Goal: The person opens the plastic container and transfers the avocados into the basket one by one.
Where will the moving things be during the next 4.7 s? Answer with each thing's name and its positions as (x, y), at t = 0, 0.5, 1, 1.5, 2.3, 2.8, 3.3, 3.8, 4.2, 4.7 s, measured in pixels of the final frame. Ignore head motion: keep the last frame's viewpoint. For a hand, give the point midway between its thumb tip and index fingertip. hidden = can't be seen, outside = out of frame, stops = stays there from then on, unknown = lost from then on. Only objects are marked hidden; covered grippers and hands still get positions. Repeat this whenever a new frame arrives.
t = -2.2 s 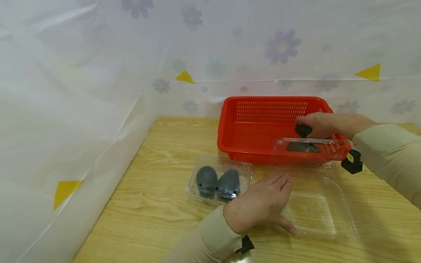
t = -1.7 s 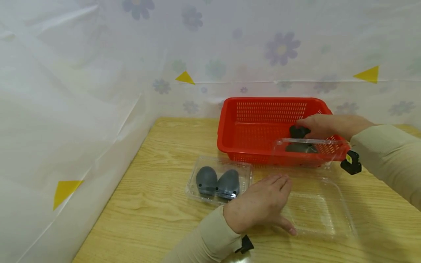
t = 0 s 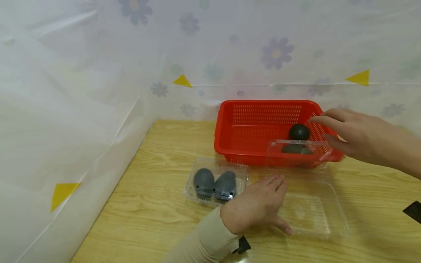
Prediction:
large clear plastic clamshell container: (305, 191) (305, 191) (305, 191) (305, 191) (305, 193) (315, 193) (333, 196) (357, 199) (375, 200) (394, 203)
right hand: (317, 130) (322, 149) (319, 174) (311, 205) (309, 210) (319, 212) (335, 215) (354, 216) (367, 218) (384, 221)

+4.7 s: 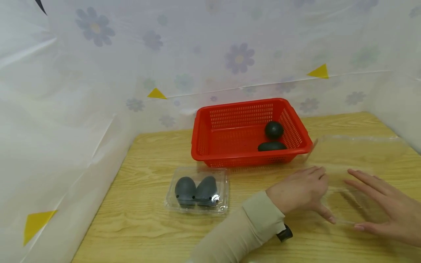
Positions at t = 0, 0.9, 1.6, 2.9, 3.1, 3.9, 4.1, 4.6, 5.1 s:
large clear plastic clamshell container: (355, 186) (351, 177) stops
left hand: (331, 208) (330, 197) (288, 187) (223, 197) (222, 196) (226, 199) (228, 200) (221, 203) (219, 206)
right hand: (350, 203) (356, 188) (322, 187) (238, 197) (234, 198) (233, 194) (231, 196) (230, 208) (229, 212)

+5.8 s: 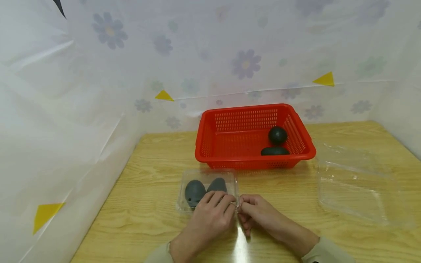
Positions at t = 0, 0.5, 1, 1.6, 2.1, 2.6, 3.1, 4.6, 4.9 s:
left hand: (233, 204) (236, 203) (231, 204) (235, 199) (234, 190) (230, 189) (224, 180) (213, 201) (212, 201)
right hand: (240, 213) (242, 212) (240, 211) (238, 212) (239, 212) (240, 214) (242, 216) (250, 215) (253, 205)

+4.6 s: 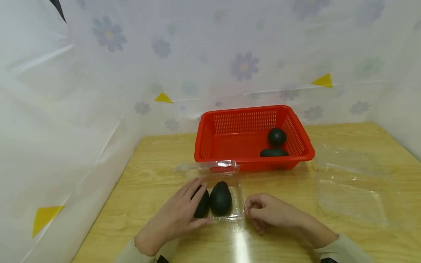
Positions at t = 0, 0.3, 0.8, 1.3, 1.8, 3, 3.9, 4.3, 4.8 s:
dark green avocado: (220, 199) (220, 199) (220, 199) (220, 197) (219, 198) (220, 196) (223, 194) (233, 196) (252, 185)
right hand: (250, 217) (252, 207) (240, 204) (222, 206) (220, 207) (222, 202) (223, 202) (231, 195) (249, 184)

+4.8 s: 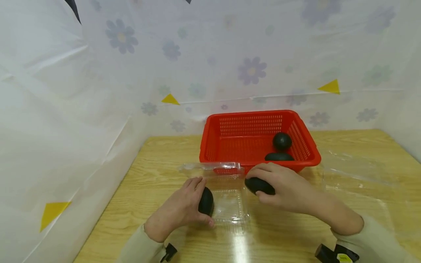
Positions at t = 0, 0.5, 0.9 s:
dark green avocado: (261, 186) (270, 166) (267, 154)
right hand: (254, 186) (264, 165) (263, 151)

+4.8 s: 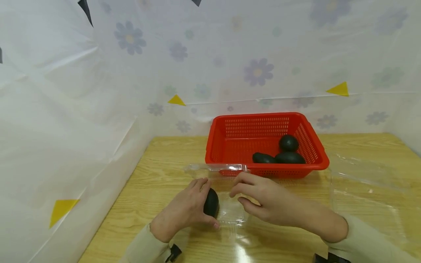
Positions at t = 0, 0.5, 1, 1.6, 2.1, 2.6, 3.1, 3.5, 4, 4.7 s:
dark green avocado: (210, 204) (210, 204) (211, 204) (213, 205) (217, 202) (216, 201) (221, 200) (224, 199) stops
right hand: (236, 201) (219, 210) (214, 209) (216, 206) (217, 206) (217, 209) (220, 204) stops

